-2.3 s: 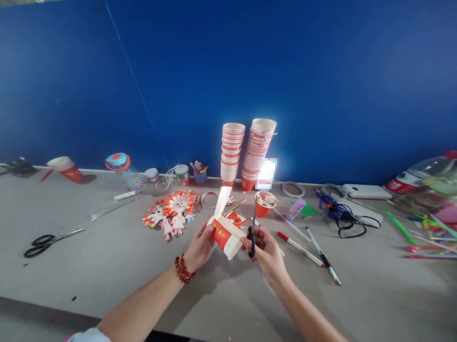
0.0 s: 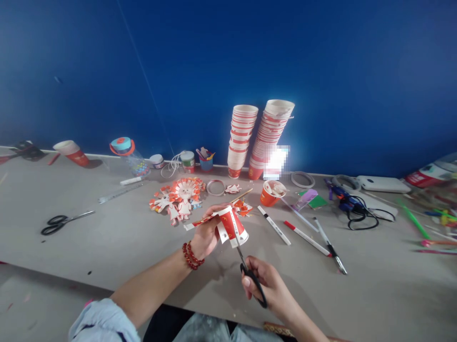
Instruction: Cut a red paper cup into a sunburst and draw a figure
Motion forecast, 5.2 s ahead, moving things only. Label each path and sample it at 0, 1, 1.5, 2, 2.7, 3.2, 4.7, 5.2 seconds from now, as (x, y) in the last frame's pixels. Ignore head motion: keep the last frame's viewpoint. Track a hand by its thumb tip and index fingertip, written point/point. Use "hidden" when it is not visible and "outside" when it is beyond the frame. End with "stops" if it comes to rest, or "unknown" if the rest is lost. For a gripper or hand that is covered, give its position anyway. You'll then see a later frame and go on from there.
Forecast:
red paper cup with cut strips: (231, 226) (231, 226) (232, 226) (233, 227) (233, 229) (235, 234) (229, 226) (230, 226)
left hand: (226, 215)/(227, 208) (227, 215)/(229, 209) (227, 215)/(229, 206) (227, 216)/(228, 209) (228, 218)/(230, 214) (229, 220)/(233, 215) (224, 214)/(224, 212) (225, 214)/(225, 212)
right hand: (242, 278)/(252, 280) (241, 279)/(253, 280) (241, 273)/(254, 281) (239, 274)/(253, 281) (237, 269)/(251, 280) (237, 266)/(249, 275) (243, 280)/(253, 283) (245, 283)/(255, 286)

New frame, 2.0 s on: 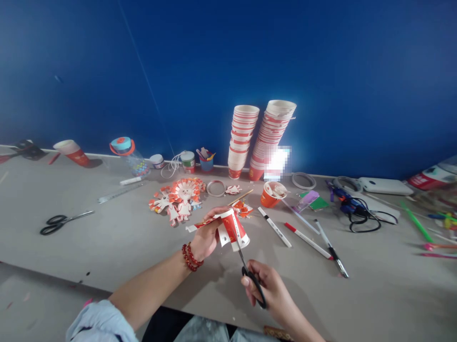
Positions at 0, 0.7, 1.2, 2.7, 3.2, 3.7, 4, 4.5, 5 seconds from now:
right hand: (239, 277)/(253, 284) (237, 271)/(251, 283) (237, 269)/(250, 278) (243, 283)/(253, 286) (245, 286)/(256, 289) stops

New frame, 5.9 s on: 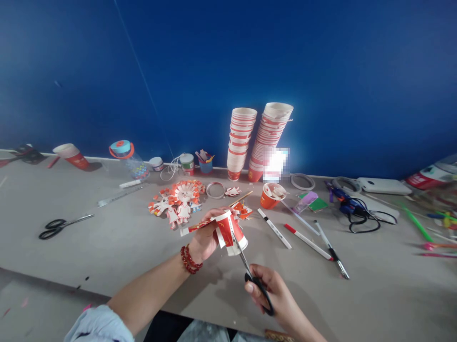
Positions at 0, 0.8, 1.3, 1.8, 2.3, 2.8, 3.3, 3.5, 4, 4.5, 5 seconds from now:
red paper cup with cut strips: (231, 232) (233, 234) (234, 236) (236, 240) (235, 240) (235, 241) (226, 232) (227, 235) stops
black-handled scissors: (249, 273) (248, 270) (248, 269) (248, 268) (248, 268) (247, 268) (252, 283) (251, 282) stops
left hand: (225, 221)/(224, 216) (225, 223)/(226, 219) (226, 224)/(227, 221) (227, 227)/(230, 225) (227, 226)/(230, 224) (227, 226)/(230, 224) (217, 216)/(218, 219) stops
right hand: (245, 282)/(256, 290) (244, 282)/(254, 289) (244, 280)/(252, 288) (242, 278)/(251, 287) (241, 276)/(252, 285) (239, 277)/(251, 284) (252, 298)/(254, 303) (249, 298)/(252, 303) stops

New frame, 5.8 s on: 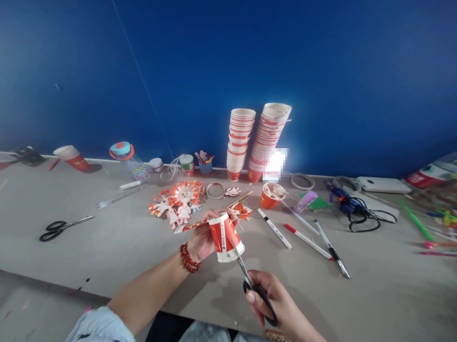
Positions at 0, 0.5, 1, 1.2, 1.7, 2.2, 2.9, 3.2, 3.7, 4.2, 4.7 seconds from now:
red paper cup with cut strips: (226, 237) (228, 238) (229, 241) (230, 243) (231, 244) (231, 245) (238, 234) (233, 234) (230, 230) stops
black-handled scissors: (248, 280) (247, 278) (247, 276) (246, 275) (245, 275) (246, 275) (248, 270) (239, 268) (246, 276) stops
left hand: (217, 220)/(216, 221) (218, 221)/(217, 224) (220, 224)/(220, 226) (220, 225)/(221, 228) (220, 226)/(223, 230) (220, 226)/(223, 230) (220, 225)/(235, 212) (219, 217)/(234, 214) (215, 211)/(232, 214) stops
right hand: (244, 294)/(255, 297) (243, 292)/(252, 298) (240, 289)/(251, 296) (240, 288)/(249, 296) (239, 283)/(246, 291) (238, 282)/(246, 290) (234, 267)/(252, 278) (227, 283)/(247, 285) (242, 289)/(252, 293) (243, 287)/(253, 291) (242, 285)/(250, 293)

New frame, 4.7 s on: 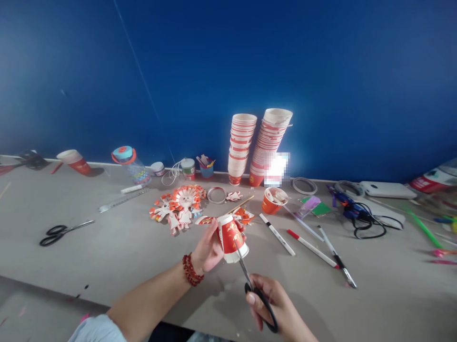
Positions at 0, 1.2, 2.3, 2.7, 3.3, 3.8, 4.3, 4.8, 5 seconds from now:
black-handled scissors: (250, 283) (247, 277) (248, 272) (242, 284) stops
left hand: (217, 218)/(235, 221) (221, 223)/(238, 224) (222, 225)/(240, 226) (217, 218)/(229, 216) stops
right hand: (244, 294)/(253, 302) (241, 287)/(250, 298) (239, 280)/(251, 291) (234, 304)/(253, 302) (239, 295)/(249, 303) stops

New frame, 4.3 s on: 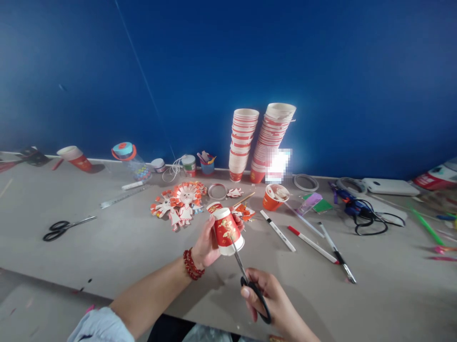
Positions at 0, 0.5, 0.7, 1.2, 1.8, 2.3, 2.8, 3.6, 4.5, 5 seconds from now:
left hand: (215, 213)/(232, 211) (215, 213)/(232, 212) (215, 213)/(233, 211) (217, 216)/(234, 213) (221, 220)/(237, 217) (221, 221)/(238, 217) (225, 221)/(235, 217) (213, 212)/(225, 208) (218, 217)/(229, 213) (217, 216)/(230, 214)
right hand: (240, 286)/(251, 295) (240, 286)/(249, 297) (239, 286)/(249, 296) (240, 283)/(248, 295) (237, 279)/(246, 289) (237, 275)/(245, 286) (234, 277)/(246, 287) (240, 297)/(253, 304) (238, 284)/(249, 290) (239, 284)/(250, 291)

